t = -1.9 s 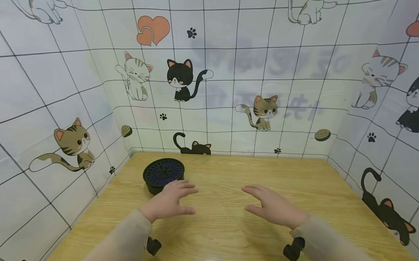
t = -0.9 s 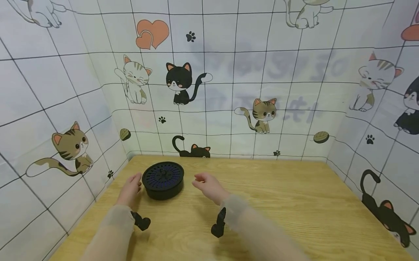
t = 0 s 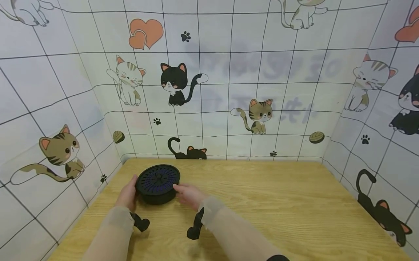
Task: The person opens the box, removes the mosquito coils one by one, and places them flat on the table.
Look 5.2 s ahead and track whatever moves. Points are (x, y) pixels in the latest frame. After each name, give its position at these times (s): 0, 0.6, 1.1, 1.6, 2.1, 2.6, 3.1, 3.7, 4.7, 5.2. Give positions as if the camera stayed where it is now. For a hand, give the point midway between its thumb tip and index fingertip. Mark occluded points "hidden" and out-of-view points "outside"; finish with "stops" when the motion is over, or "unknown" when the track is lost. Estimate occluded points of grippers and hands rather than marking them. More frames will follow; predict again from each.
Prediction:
round black mosquito coil box: (158, 186) (168, 189) (183, 191) (195, 193) (208, 194) (222, 197) (229, 200) stops
black slotted lid: (158, 179) (168, 181) (183, 183) (195, 185) (208, 186) (222, 189) (230, 192) stops
left hand: (141, 176) (149, 180) (162, 182) (176, 184) (188, 186) (201, 190) (210, 195) (215, 184) (232, 187) (232, 186)
right hand: (178, 186) (188, 188) (202, 189) (216, 190) (231, 190) (245, 191) (252, 192) (254, 191) (251, 196) (251, 196)

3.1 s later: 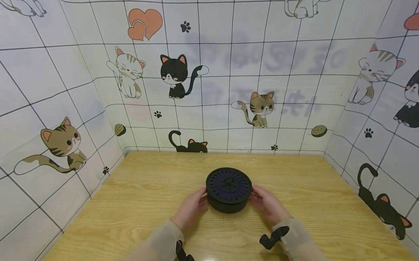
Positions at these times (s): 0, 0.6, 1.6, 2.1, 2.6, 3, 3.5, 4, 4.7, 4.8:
black slotted lid: (229, 185) (229, 185) (230, 185) (230, 184) (230, 184) (228, 181) (204, 174) (175, 177) (167, 184) (167, 184)
left hand: (210, 188) (215, 177) (232, 180) (231, 180) (230, 180) (227, 175) (202, 169) (174, 172) (166, 180) (166, 181)

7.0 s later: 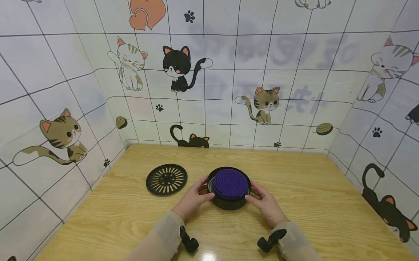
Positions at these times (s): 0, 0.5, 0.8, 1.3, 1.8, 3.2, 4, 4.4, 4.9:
purple mosquito coil: (230, 182) (228, 181) (227, 180) (226, 178) (226, 178) (224, 181) stops

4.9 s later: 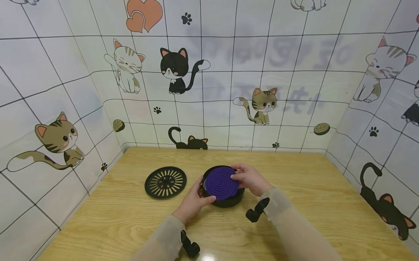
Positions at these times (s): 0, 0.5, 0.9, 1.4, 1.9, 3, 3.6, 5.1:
purple mosquito coil: (222, 183) (222, 182) (223, 182) (235, 169) (252, 163) (254, 172) (256, 174) (255, 176)
right hand: (233, 172) (231, 173) (234, 174) (247, 165) (265, 161) (267, 172) (268, 174) (274, 178)

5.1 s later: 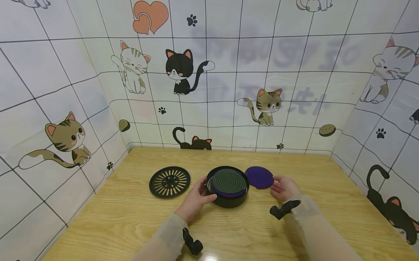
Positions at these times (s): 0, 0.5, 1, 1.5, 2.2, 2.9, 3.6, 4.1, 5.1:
right hand: (279, 179) (267, 172) (246, 174) (239, 174) stops

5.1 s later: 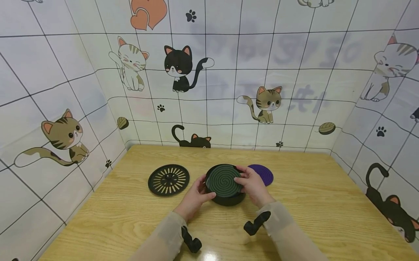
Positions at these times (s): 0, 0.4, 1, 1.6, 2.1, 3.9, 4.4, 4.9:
green mosquito coil: (225, 181) (225, 180) (230, 176) (252, 168) (271, 170) (289, 179) stops
right hand: (238, 173) (239, 173) (245, 171) (267, 166) (286, 169) (299, 190) (302, 190) (302, 191)

